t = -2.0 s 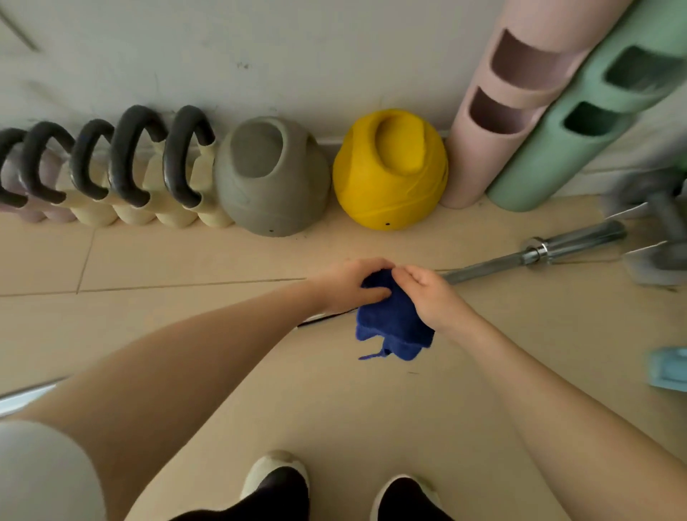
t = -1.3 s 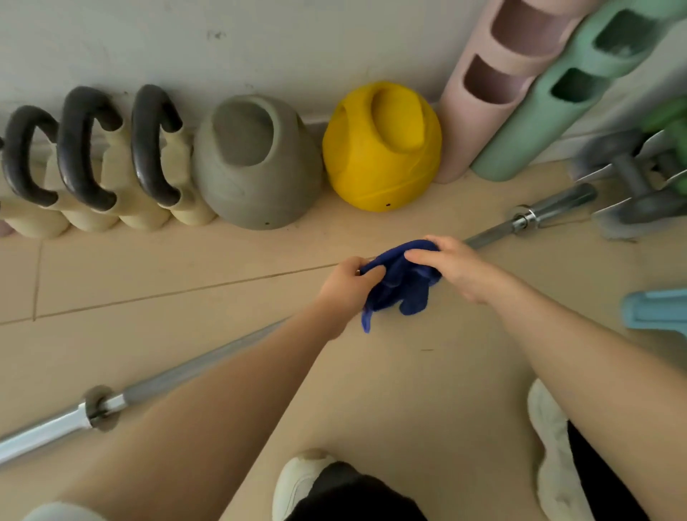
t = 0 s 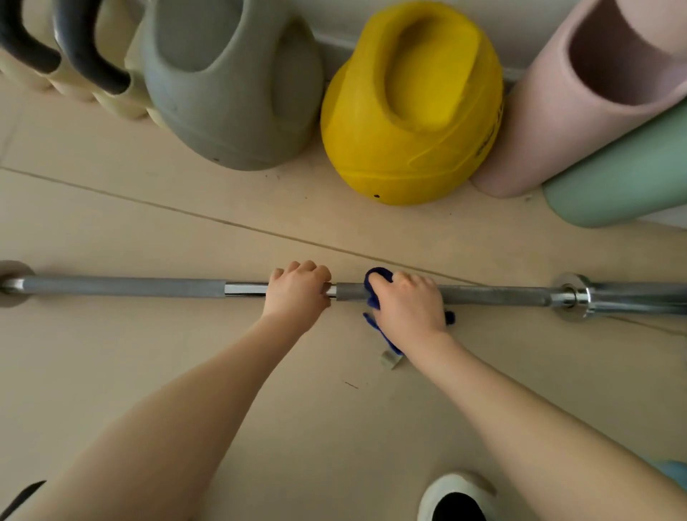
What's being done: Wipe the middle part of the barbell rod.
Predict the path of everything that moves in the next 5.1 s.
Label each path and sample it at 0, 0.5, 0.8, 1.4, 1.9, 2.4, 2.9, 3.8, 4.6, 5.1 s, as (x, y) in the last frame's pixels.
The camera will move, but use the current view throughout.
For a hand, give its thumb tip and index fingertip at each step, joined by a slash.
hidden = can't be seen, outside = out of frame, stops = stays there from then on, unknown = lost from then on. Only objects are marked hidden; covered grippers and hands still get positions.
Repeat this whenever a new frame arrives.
blue cloth: (377, 295) (388, 325) (377, 322) (450, 327) (498, 332) (510, 336) (471, 298) (337, 295) (362, 294) (392, 295)
steel barbell rod: (280, 290) (284, 289) (281, 289) (276, 288) (278, 289) (266, 290) (269, 287) (278, 288) stops
left hand: (328, 292)/(326, 270) (326, 291)/(323, 277) (323, 288)/(321, 280) (320, 293)/(320, 284) (391, 304)/(400, 277) (393, 326)/(411, 302) (403, 303)/(417, 287) (319, 305)/(316, 294) (314, 318)/(317, 306) (313, 296)/(322, 279)
right hand: (375, 295)/(378, 281) (399, 283)/(398, 275) (385, 295)/(376, 278) (471, 296)/(471, 279) (528, 306)/(534, 283) (540, 311)/(549, 289) (475, 311)/(479, 282) (339, 303)/(343, 281) (366, 295)/(370, 285) (400, 298)/(396, 286)

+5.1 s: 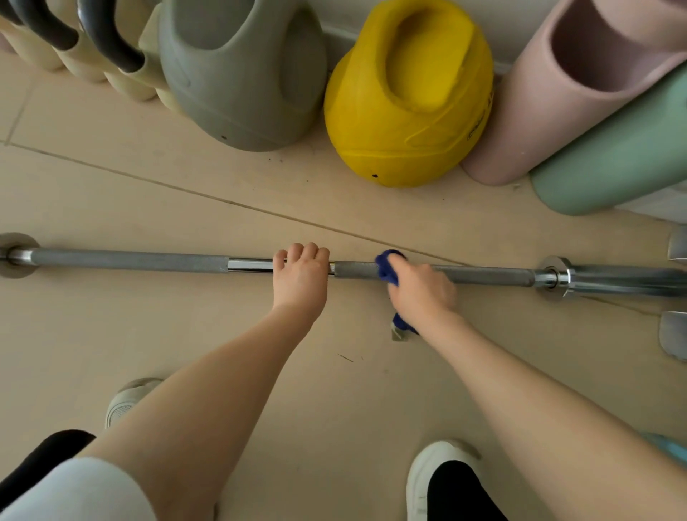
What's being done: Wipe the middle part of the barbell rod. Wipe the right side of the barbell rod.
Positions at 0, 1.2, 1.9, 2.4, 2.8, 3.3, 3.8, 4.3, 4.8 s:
blue cloth: (388, 271) (470, 272) (332, 272) (459, 288) (471, 266) (553, 267) outside (634, 265) (626, 263)
steel barbell rod: (280, 266) (333, 277) (293, 272) (464, 279) (464, 279) (464, 279) (464, 279) (464, 279) (391, 271)
left hand: (312, 272)/(321, 256) (362, 280)/(371, 241) (299, 284)/(310, 247) (415, 252)/(439, 215) (455, 243)/(450, 243) (537, 231)/(514, 240) outside (611, 241)/(624, 244) (569, 297)/(556, 255)
right hand: (395, 273)/(391, 263) (462, 280)/(485, 263) (344, 285)/(342, 250) (445, 287)/(455, 232) (491, 258)/(497, 223) (638, 238)/(638, 230) outside (649, 282)/(684, 232) (616, 282)/(631, 250)

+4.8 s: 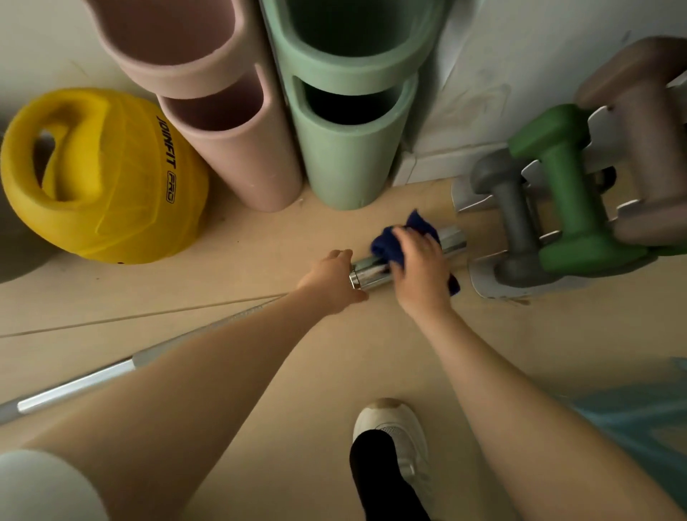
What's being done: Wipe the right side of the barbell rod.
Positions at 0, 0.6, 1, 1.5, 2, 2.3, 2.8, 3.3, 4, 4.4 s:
blue cloth: (397, 242) (391, 244) (433, 233) (398, 244) (414, 237) (390, 254) (394, 248) (421, 246) (435, 246) (421, 252)
steel barbell rod: (78, 386) (85, 377) (93, 373) (94, 371) (72, 370) (70, 375) (79, 380) (86, 390) (86, 390) (75, 397)
left hand: (365, 292)/(350, 254) (358, 284)/(344, 246) (363, 285)/(352, 239) (362, 284)/(349, 240) (361, 278)/(343, 241) (364, 281)/(349, 244) (363, 283)/(348, 251) (364, 294)/(351, 250) (364, 293)/(348, 254) (370, 305)/(355, 254)
right hand: (396, 262)/(397, 228) (375, 275)/(361, 248) (426, 268)/(436, 240) (380, 268)/(376, 245) (398, 255)/(401, 232) (385, 274)/(374, 247) (397, 263)/(385, 243) (410, 273)/(404, 250) (398, 270)/(391, 253) (403, 280)/(392, 264)

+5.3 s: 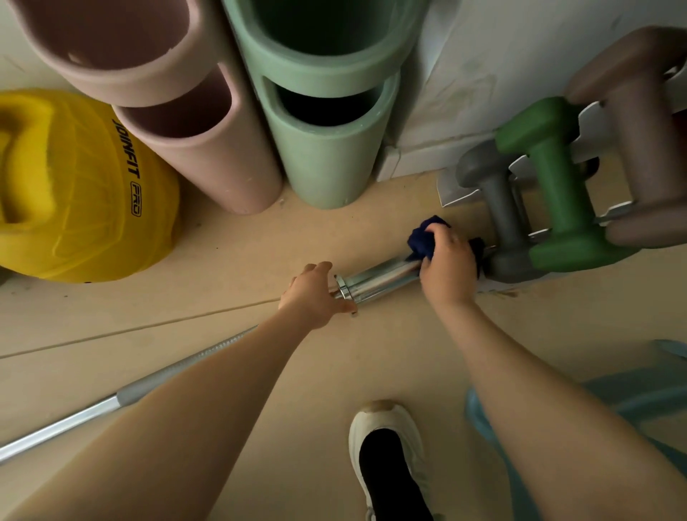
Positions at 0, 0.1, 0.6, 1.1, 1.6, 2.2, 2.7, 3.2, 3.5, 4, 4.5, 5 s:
blue cloth: (429, 238) (431, 247) (383, 249) (398, 239) (421, 229) (390, 260) (420, 224) (410, 207) (362, 236) (364, 242) (367, 237) (414, 238)
steel barbell rod: (56, 429) (56, 427) (53, 409) (51, 399) (51, 397) (49, 396) (50, 395) (50, 396) (44, 400) stops
left hand: (356, 305)/(329, 261) (353, 301)/(326, 254) (333, 265)/(325, 249) (343, 281)/(329, 240) (345, 280)/(326, 255) (344, 275)/(326, 252) (340, 273)/(324, 252) (340, 274)/(325, 250) (332, 276)/(325, 249) (274, 291)/(287, 262) (266, 294)/(284, 268) (267, 293)/(284, 273)
right hand: (430, 257)/(426, 237) (403, 276)/(399, 251) (364, 290)/(350, 264) (388, 278)/(377, 255) (409, 272)/(403, 247) (401, 258)/(412, 236) (401, 248)/(436, 211) (390, 239)/(387, 218) (347, 270)/(338, 244) (359, 274)/(345, 239) (384, 256)/(354, 226) (388, 271)/(398, 229)

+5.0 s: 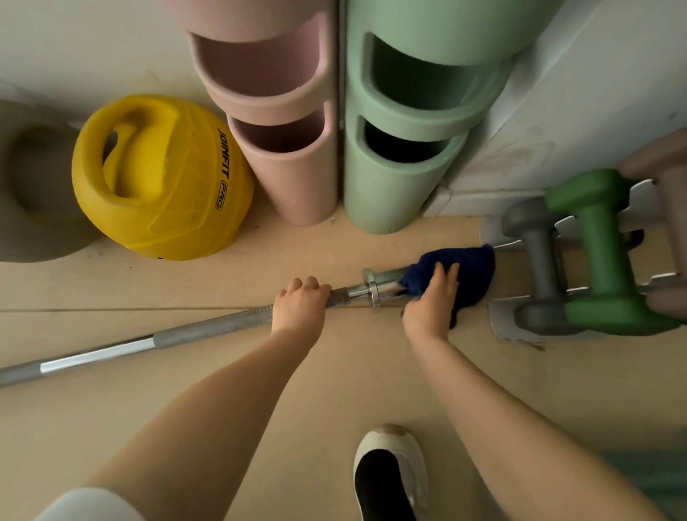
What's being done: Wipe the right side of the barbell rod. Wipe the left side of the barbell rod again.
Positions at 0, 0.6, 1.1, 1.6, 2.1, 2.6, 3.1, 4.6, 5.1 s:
blue cloth: (453, 274) (222, 274) outside outside outside outside outside outside outside
steel barbell rod: (98, 354) (102, 348) (102, 348) (102, 348) (114, 346) (119, 344) (125, 336) stops
left hand: (308, 299)/(325, 283) (202, 298)/(205, 272) outside/(7, 285) outside outside outside outside outside outside
right hand: (423, 300)/(439, 263) (220, 258)/(220, 249) outside outside outside outside outside outside outside

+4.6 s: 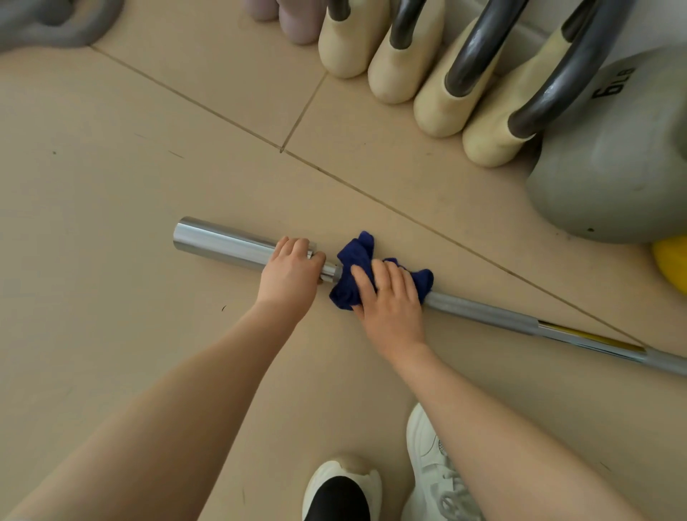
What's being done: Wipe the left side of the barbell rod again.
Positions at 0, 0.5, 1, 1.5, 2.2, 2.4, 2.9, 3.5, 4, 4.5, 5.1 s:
blue cloth: (365, 271) (371, 272) (386, 282) (419, 271) (462, 284) (513, 295) (511, 290) (464, 265) (421, 243) (385, 235) (369, 229)
steel barbell rod: (591, 341) (591, 340) (591, 340) (592, 329) (589, 335) (591, 338) (596, 324) (594, 311) stops
left hand: (305, 286)/(306, 276) (311, 265)/(313, 254) (310, 270)/(315, 248) (327, 295)/(353, 264) (324, 297)/(344, 276) (324, 297)/(344, 278) (323, 279)/(343, 261) (309, 262)/(342, 234) (296, 267)/(320, 228) (310, 254)/(325, 245) (313, 260)/(327, 240)
right hand: (358, 296)/(364, 269) (368, 296)/(377, 273) (387, 294)/(400, 277) (441, 306)/(428, 279) (462, 326)/(456, 296) (516, 329)/(516, 302) (526, 307)/(526, 288) (446, 293)/(455, 276) (378, 281)/(397, 269) (354, 274)/(357, 262) (360, 268)/(356, 249)

